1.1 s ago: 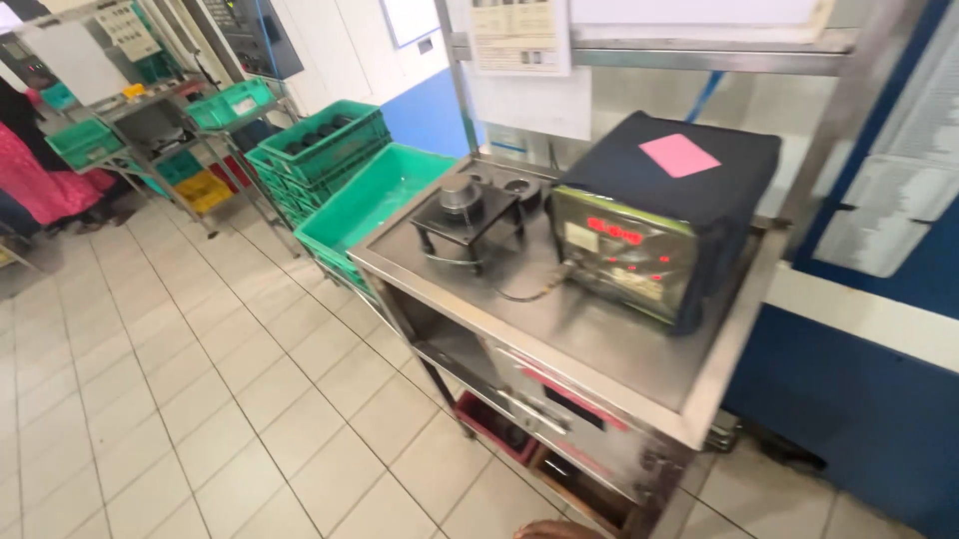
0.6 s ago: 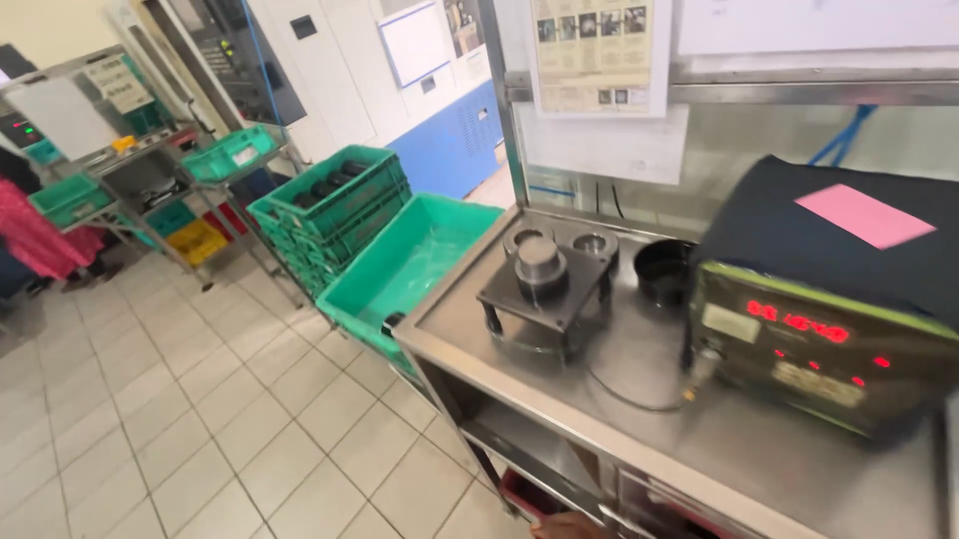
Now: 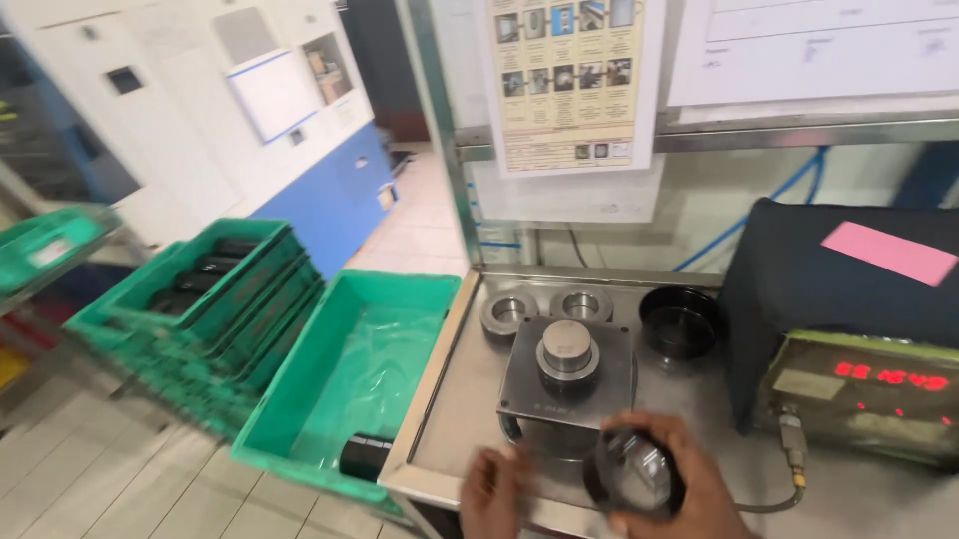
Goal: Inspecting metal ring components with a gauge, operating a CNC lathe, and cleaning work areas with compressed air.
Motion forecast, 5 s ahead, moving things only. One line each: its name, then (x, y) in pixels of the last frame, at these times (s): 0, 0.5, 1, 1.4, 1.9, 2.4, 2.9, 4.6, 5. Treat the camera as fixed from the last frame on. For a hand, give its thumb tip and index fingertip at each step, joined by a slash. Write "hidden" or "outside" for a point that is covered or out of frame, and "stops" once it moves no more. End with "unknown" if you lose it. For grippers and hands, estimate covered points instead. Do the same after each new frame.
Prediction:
black metal ring (bright bore): (634, 472) (577, 355) (565, 355) (554, 367) (549, 369) (555, 368) (518, 340) hidden hidden
left hand: (509, 454)/(518, 464) (528, 377)/(545, 389) (526, 378)/(542, 399) (520, 384)/(537, 403) (518, 391)/(533, 405) (515, 387)/(536, 403) (475, 364)/(487, 354) unknown
right hand: (610, 506)/(621, 422) (549, 375)/(583, 311) (540, 370)/(573, 319) (525, 389)/(569, 329) (537, 406)/(549, 335) (530, 411)/(554, 333) (496, 382)/(511, 303) outside unknown

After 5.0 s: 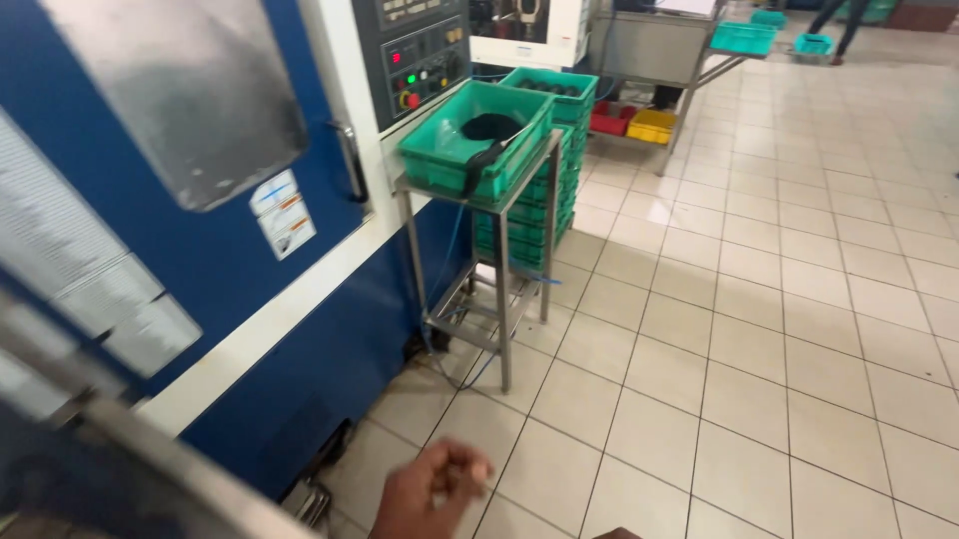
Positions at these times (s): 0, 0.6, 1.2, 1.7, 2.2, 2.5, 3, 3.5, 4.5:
black compressed air gun: (479, 165) (479, 165) (493, 208) (459, 220) (341, 208) (361, 181) (371, 178) stops
black metal ring: hidden hidden (497, 194) (499, 202) (497, 176) (497, 157) (484, 169) (477, 198) (475, 199)
left hand: (478, 464)/(478, 468) (467, 231)/(463, 222) (490, 230)/(460, 220) (457, 246)/(454, 244) (358, 221)/(342, 217) (377, 191)/(371, 200) (384, 187)/(375, 193) (384, 185)/(374, 193) (380, 189)/(367, 193)

